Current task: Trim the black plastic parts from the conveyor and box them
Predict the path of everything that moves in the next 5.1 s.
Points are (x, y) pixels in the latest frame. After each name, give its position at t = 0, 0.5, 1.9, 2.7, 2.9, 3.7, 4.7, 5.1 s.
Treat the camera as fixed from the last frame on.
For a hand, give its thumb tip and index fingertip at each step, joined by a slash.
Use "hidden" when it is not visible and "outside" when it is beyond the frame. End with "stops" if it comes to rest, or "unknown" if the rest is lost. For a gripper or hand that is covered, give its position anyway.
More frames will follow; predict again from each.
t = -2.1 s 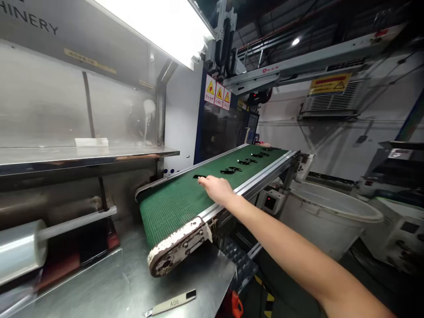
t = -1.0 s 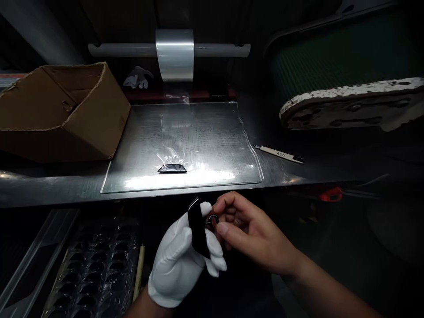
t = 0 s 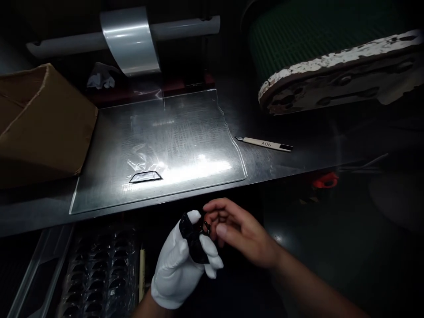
black trapezoid plastic part: (192, 237) (188, 220) hidden (157, 225) (163, 222) (165, 224) (171, 235) (171, 233)
black plastic sprue: (206, 229) (200, 219) hidden hidden hidden hidden hidden hidden
white utility knife: (264, 143) (264, 143) (259, 143) (179, 212) (184, 213) (186, 223) (194, 205) (193, 204)
left hand: (188, 238)/(198, 216) (200, 227)/(195, 210) unknown
right hand: (212, 229)/(202, 216) (199, 225)/(201, 223) (261, 142)/(257, 135) (180, 218)/(160, 211) (187, 216)/(167, 211) (192, 227)/(172, 222) (200, 207)/(180, 196) (197, 207)/(182, 197)

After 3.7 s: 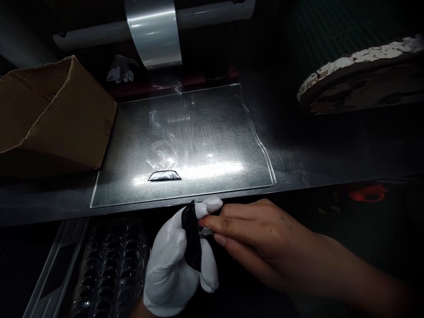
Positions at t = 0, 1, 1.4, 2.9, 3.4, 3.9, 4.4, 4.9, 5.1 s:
black trapezoid plastic part: (191, 234) (200, 249) (199, 247) (201, 244) (200, 243) (202, 245) (201, 242) (203, 246) (203, 246)
white utility knife: (209, 232) (220, 215) (218, 214) (217, 213) (221, 210) (218, 214) (216, 211) (219, 213) (220, 215)
left hand: (183, 225)/(206, 206) (196, 237)/(220, 224) (196, 238)/(220, 224) (206, 232)/(222, 231) (205, 231)/(219, 227) (210, 232)/(221, 240) (208, 231)/(218, 226) (206, 231)/(222, 229) (206, 231)/(222, 229)
right hand: (221, 241)/(198, 232) (235, 221)/(210, 204) (232, 220)/(210, 205) (229, 220)/(210, 203) (234, 219)/(213, 201) (230, 220)/(211, 204) (227, 218)/(210, 200) (230, 218)/(211, 203) (231, 220)/(212, 205)

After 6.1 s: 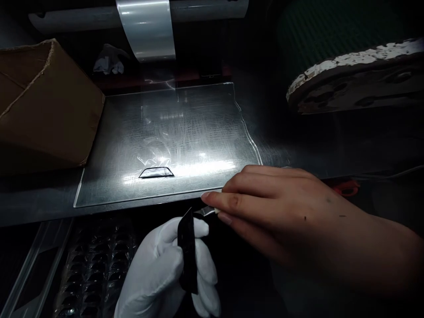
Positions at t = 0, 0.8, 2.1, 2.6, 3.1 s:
black trapezoid plastic part: (188, 251) (190, 239) (159, 212) (161, 213) (165, 213)
white utility knife: (211, 211) (208, 205) (202, 224) stops
left hand: (182, 243)/(208, 227) (193, 227)/(205, 220) (160, 208)/(168, 197) (162, 215)/(172, 198) (164, 209)/(175, 195)
right hand: (226, 219)/(209, 210) (224, 211)/(209, 199) (214, 230)/(206, 227) (209, 229)/(205, 229) (218, 225)/(209, 232)

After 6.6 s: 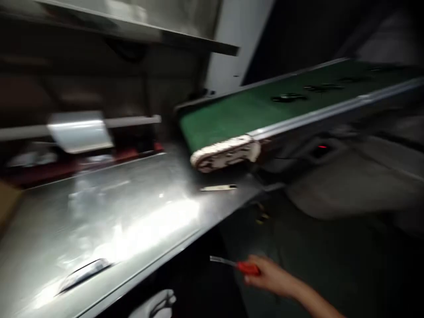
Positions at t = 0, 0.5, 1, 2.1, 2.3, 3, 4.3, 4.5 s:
orange air blow gun: (248, 269) (260, 212) stops
right hand: (240, 253)/(241, 251) (255, 211)/(257, 213) unknown

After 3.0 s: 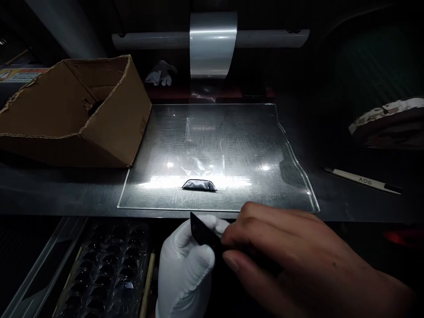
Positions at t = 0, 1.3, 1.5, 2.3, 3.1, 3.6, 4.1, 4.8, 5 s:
black trapezoid plastic part: (209, 236) (238, 268) (238, 270) (210, 235) (201, 170) stops
white utility knife: (364, 181) (364, 181) (364, 181) (364, 181) (364, 181) (364, 181) (367, 177) (204, 170) (243, 174)
left hand: (207, 230)/(215, 216) (249, 259)/(254, 256) (252, 267)/(254, 282) (221, 241)/(212, 220) (207, 215)/(211, 188) unknown
right hand: (237, 251)/(232, 257) (265, 259)/(278, 244) (256, 246)/(270, 243) (248, 257)/(238, 250) (212, 167)/(215, 172) (273, 167)/(269, 173) (349, 176)/(336, 167) (214, 173)/(203, 171) (256, 176)/(241, 173)

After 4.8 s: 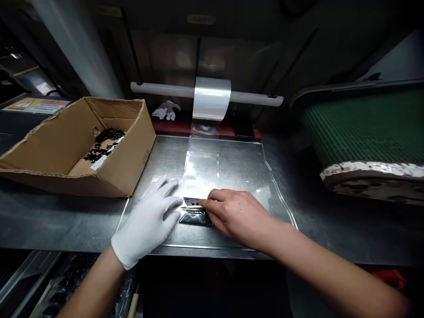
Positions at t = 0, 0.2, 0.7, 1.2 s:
white utility knife: (201, 208) (235, 213) (344, 225) (363, 234)
left hand: (179, 210)/(185, 203) (180, 211)/(184, 203) (197, 220)/(204, 220) (193, 221)/(200, 225)
right hand: (210, 210)/(199, 205) (247, 214)/(234, 209) (354, 238)/(339, 217) (224, 213)/(211, 212)

